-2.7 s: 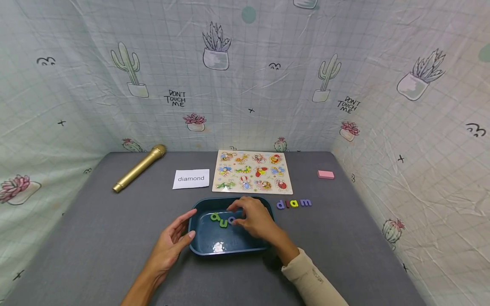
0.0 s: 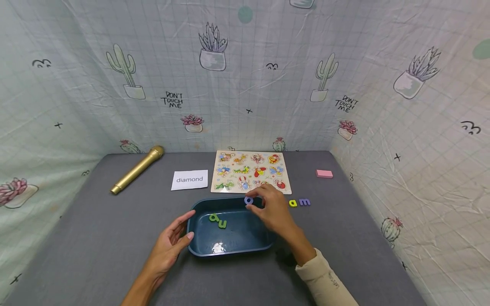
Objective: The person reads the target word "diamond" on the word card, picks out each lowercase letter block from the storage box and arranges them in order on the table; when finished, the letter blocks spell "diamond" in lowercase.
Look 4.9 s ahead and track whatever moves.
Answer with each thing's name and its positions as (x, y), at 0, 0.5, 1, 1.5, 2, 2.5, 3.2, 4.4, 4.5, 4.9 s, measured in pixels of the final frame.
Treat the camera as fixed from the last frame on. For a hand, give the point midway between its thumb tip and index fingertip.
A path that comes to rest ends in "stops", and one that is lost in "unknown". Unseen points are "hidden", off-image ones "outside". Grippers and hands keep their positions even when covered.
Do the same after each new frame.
purple letter o block: (249, 200) (267, 196) (290, 195) (306, 196) (316, 199) (317, 202) (316, 202) hidden hidden (316, 201)
right hand: (245, 202) (264, 197) (287, 198) (305, 198) (314, 200) (315, 203) (313, 202) (293, 191) (289, 192) (265, 198)

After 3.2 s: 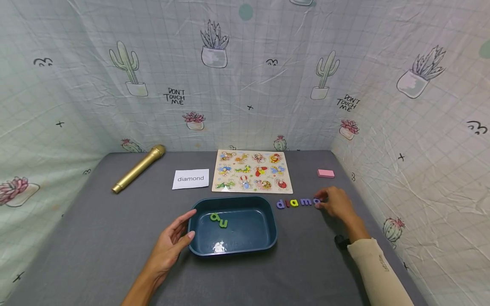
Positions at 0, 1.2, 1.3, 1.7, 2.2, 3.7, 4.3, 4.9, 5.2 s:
right hand: (315, 202) (295, 190) (290, 191) (266, 196) (238, 209) (222, 222) (219, 229) stops

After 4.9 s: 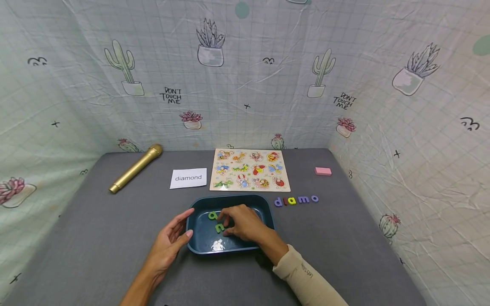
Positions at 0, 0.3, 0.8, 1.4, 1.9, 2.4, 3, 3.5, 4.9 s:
green letter n block: (219, 228) (218, 229) (219, 229) (218, 221) (226, 214) (244, 202) (267, 196) (286, 194) (323, 196)
right hand: (218, 229) (215, 230) (214, 232) (214, 224) (222, 218) (241, 205) (264, 199) (282, 198) (320, 197)

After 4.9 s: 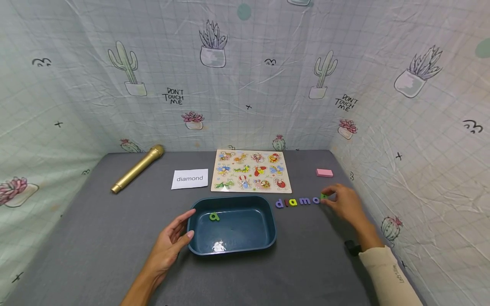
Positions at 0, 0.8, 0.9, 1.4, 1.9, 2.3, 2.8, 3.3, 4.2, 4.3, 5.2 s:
right hand: (321, 198) (324, 201) (324, 201) (323, 194) (306, 186) (283, 186) (254, 192) (232, 202) (212, 210) (211, 211) (211, 222)

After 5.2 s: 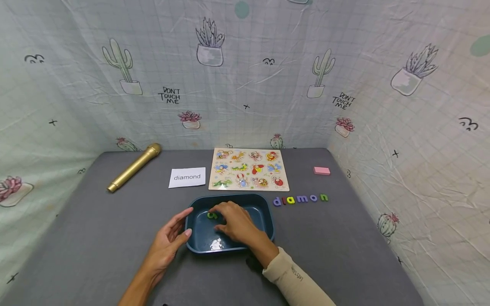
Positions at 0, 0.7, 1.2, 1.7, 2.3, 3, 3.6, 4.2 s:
green letter d block: (212, 216) (220, 225) (217, 221) (217, 221) (214, 223) (213, 222) (219, 213) (248, 200)
right hand: (209, 221) (213, 227) (212, 223) (213, 222) (212, 225) (209, 224) (215, 216) (245, 202)

